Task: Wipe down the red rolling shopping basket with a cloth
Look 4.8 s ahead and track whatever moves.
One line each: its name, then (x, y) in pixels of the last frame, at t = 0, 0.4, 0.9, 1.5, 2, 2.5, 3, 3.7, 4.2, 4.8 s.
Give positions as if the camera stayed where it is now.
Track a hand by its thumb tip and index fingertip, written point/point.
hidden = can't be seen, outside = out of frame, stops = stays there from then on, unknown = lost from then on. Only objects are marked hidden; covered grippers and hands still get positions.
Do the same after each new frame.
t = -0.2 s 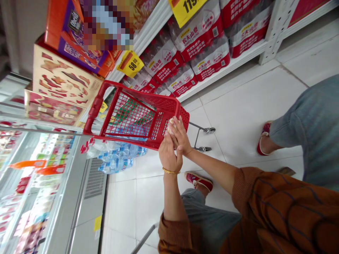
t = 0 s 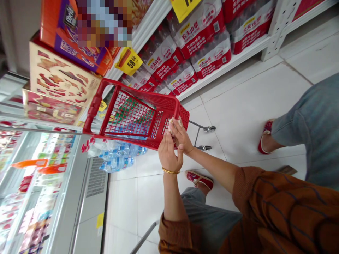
red rolling shopping basket: (147, 116) (147, 117) (145, 118) (143, 120) (142, 121) (139, 122) (136, 123) (134, 124) stops
small white cloth: (172, 125) (173, 125) (177, 129) (170, 133) (166, 128) (171, 116) (169, 114) (167, 109) (169, 122) (171, 136)
left hand: (181, 146)/(170, 131) (181, 145)/(173, 132) (174, 151)/(168, 139) (170, 152)/(164, 141) (169, 152)/(166, 140) (170, 152)/(166, 140) (170, 153)/(167, 142) stops
right hand: (171, 135)/(171, 124) (174, 134)/(173, 126) (179, 134)/(177, 127) (171, 139)/(165, 131) (168, 136)/(161, 136) (170, 125)/(163, 123) (157, 138)/(157, 135) (165, 121)/(163, 119) (158, 136)/(158, 134) (171, 135)/(164, 136)

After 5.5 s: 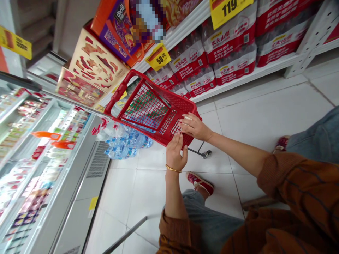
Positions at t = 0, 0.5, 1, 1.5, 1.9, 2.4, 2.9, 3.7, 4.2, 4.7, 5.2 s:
red rolling shopping basket: (157, 110) (159, 109) (159, 109) (159, 110) (160, 109) (160, 108) (158, 109) (167, 110) (170, 109) stops
small white cloth: (186, 121) (192, 107) (190, 110) (183, 122) (190, 108) (193, 106) (190, 111) (189, 129) (192, 127) (194, 127) (195, 135)
right hand: (182, 132)/(177, 127) (188, 120)/(184, 117) (186, 125)/(181, 120) (182, 131)/(177, 127) (187, 119)/(183, 116) (189, 118)/(184, 114) (186, 123)/(182, 120) (186, 132)/(189, 120) (188, 132)/(188, 122) (191, 133)/(195, 124) (195, 136)/(198, 126)

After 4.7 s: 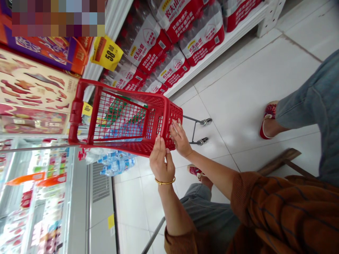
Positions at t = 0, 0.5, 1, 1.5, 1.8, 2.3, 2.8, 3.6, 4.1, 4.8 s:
red rolling shopping basket: (133, 121) (134, 121) (132, 121) (132, 120) (131, 120) (131, 122) (130, 124) (128, 123) (128, 122) (124, 124)
small white cloth: (174, 129) (179, 135) (170, 124) (171, 124) (176, 127) (176, 135) (178, 130) (173, 123) (180, 125) (167, 128)
left hand: (167, 151)/(164, 137) (168, 150)/(164, 137) (168, 150)/(164, 138) (167, 151)/(163, 138) (167, 150)/(163, 138) (164, 148)/(161, 142) (169, 141)/(159, 128) stops
right hand: (173, 135)/(172, 127) (180, 135)/(179, 124) (170, 129)/(171, 114) (170, 128)/(169, 115) (176, 129)/(175, 118) (175, 135)/(175, 123) (173, 138)/(172, 125) (169, 135)/(168, 125) (176, 135)/(176, 125) (167, 129)/(166, 115)

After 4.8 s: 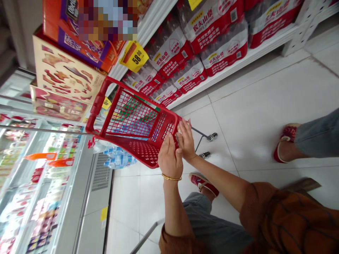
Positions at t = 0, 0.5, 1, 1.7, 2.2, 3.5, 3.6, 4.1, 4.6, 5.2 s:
small white cloth: (180, 134) (190, 129) (193, 131) (180, 132) (186, 128) (180, 134) (179, 135) (188, 130) (191, 132) (188, 134)
left hand: (181, 149)/(172, 133) (181, 149)/(173, 133) (183, 148)/(173, 133) (181, 150)/(173, 135) (180, 149)/(173, 135) (179, 152)/(173, 137) (178, 153)/(172, 138) (178, 153)/(173, 138) (180, 149)/(171, 137) (186, 141)/(173, 127)
right hand: (179, 135)/(181, 121) (185, 137)/(186, 126) (189, 139)/(190, 128) (179, 136)/(181, 121) (181, 136)/(182, 124) (179, 137)/(182, 123) (176, 137)/(179, 123) (183, 138)/(184, 127) (186, 139)/(186, 127) (182, 142)/(182, 130)

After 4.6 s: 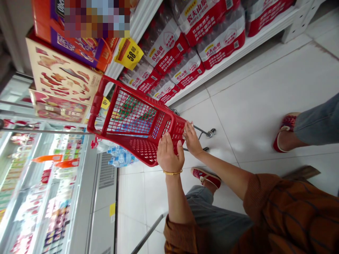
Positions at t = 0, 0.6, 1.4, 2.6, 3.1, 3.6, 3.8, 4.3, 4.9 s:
red rolling shopping basket: (140, 122) (140, 122) (140, 124) (140, 124) (136, 129) (135, 130) stops
small white cloth: (190, 126) (187, 129) (176, 126) (187, 130) (170, 130) (172, 134) (177, 131) (183, 133) (182, 133)
left hand: (178, 143)/(169, 132) (184, 135)/(171, 122) (177, 144)/(171, 130) (173, 149)/(170, 136) (171, 156)/(168, 143) (171, 157)/(168, 144) (171, 158)/(168, 145) (172, 156)/(167, 144) (180, 150)/(168, 139)
right hand: (184, 134)/(185, 122) (181, 137)/(180, 125) (174, 134)/(171, 120) (184, 138)/(181, 129) (170, 138)/(164, 123) (172, 141)/(164, 129) (176, 140)/(169, 130) (183, 139)/(178, 131) (181, 139)/(176, 131)

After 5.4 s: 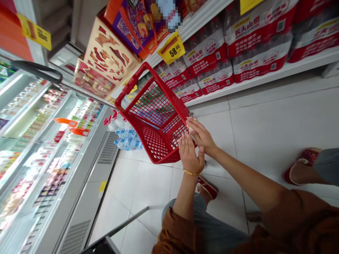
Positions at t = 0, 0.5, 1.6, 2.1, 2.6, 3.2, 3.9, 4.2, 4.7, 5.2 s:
red rolling shopping basket: (158, 117) (155, 118) (145, 127) (148, 127) (148, 123) (148, 119) (154, 115) (157, 113) stops
small white cloth: (191, 127) (181, 123) (172, 152) (171, 150) (171, 137) (169, 139) (174, 143) (179, 143) (182, 142) (171, 140)
left hand: (201, 148)/(189, 134) (199, 150)/(188, 136) (181, 175)/(169, 160) (179, 172)/(169, 158) (181, 169)/(170, 154) (183, 164)/(171, 150) (177, 165)/(172, 148) stops
right hand: (191, 132)/(184, 122) (181, 134)/(183, 139) (171, 159)/(168, 156) (171, 160)/(167, 156) (169, 145)/(168, 142) (170, 145)/(165, 137) (177, 149)/(172, 139) (181, 149)/(176, 140) (183, 149)/(179, 141) (174, 148)/(167, 147)

